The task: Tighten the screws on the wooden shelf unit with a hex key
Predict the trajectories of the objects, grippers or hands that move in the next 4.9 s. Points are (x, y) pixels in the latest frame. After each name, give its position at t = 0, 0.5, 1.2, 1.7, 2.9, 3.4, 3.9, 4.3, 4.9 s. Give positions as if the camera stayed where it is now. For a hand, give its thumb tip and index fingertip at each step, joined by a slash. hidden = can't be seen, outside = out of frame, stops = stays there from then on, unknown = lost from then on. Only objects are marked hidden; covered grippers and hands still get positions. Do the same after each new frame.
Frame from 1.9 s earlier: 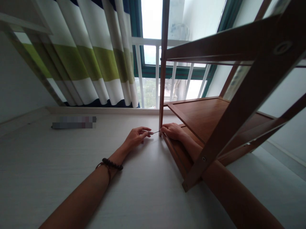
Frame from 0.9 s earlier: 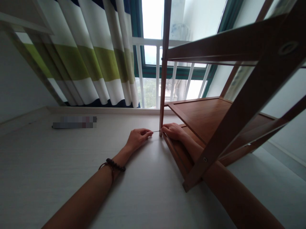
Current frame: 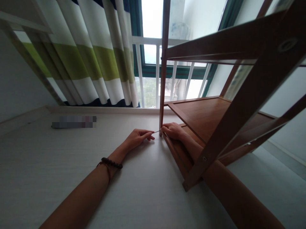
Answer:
left hand: (152, 133)/(155, 133) (155, 135)/(154, 138) (154, 132)/(155, 134) (152, 130)/(153, 126) (154, 133)/(150, 133) (153, 132)/(153, 131) (152, 131)/(155, 132) (153, 136)/(153, 135) (151, 130)/(151, 133)

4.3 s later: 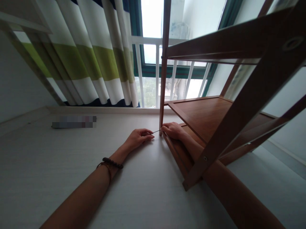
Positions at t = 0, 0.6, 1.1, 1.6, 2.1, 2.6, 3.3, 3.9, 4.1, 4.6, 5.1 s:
left hand: (153, 136)/(153, 134) (152, 130)/(151, 133) (153, 133)/(151, 132) (153, 136)/(152, 137) (153, 137)/(153, 135) (153, 132)/(152, 134) (152, 131)/(153, 134) (154, 133)/(150, 133) (152, 131)/(151, 130) stops

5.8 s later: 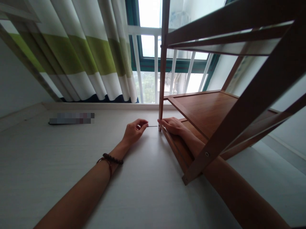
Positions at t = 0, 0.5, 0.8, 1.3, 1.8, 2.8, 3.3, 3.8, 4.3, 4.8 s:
small metal hex key: (153, 126) (149, 110) (149, 98) (164, 108) (155, 92) (147, 96) (151, 98) stops
left hand: (148, 124)/(148, 123) (144, 111)/(143, 109) (144, 98)/(143, 97) (161, 106)/(158, 103) (150, 93)/(148, 91) (144, 99)/(143, 99) (148, 98)/(147, 96) stops

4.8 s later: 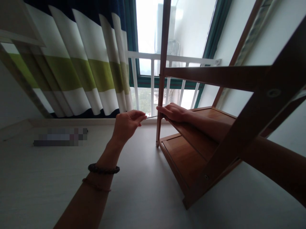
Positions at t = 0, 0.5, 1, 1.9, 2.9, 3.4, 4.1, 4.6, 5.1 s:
small metal hex key: (151, 117) (151, 117) (152, 117) (153, 117) (150, 118) (152, 116) (160, 114) (155, 90) (147, 85)
left hand: (148, 117)/(146, 115) (149, 118)/(147, 116) (148, 115)/(147, 114) (149, 117)/(151, 118) (149, 122)/(147, 117) (151, 118)/(147, 113) (161, 116)/(153, 109) (157, 93)/(148, 85) (145, 88)/(139, 82)
right hand: (156, 107)/(164, 121) (156, 107)/(163, 121) (156, 108)/(163, 121) (156, 107)/(163, 121) (156, 108)/(164, 121) (156, 108)/(163, 121) (241, 140)/(217, 138) (202, 59)/(199, 73) (158, 61)/(170, 79)

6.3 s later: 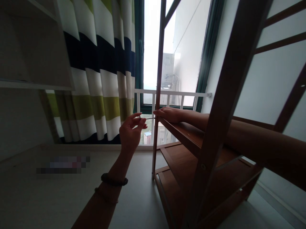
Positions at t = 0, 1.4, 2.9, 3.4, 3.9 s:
left hand: (146, 121)/(142, 115) (146, 123)/(142, 117) (147, 119)/(145, 113) (143, 119)/(145, 119) (142, 114)/(146, 117)
right hand: (153, 111)/(159, 122) (152, 111)/(159, 122) (152, 111)/(158, 122) (154, 113)/(154, 121) (168, 114)/(164, 126)

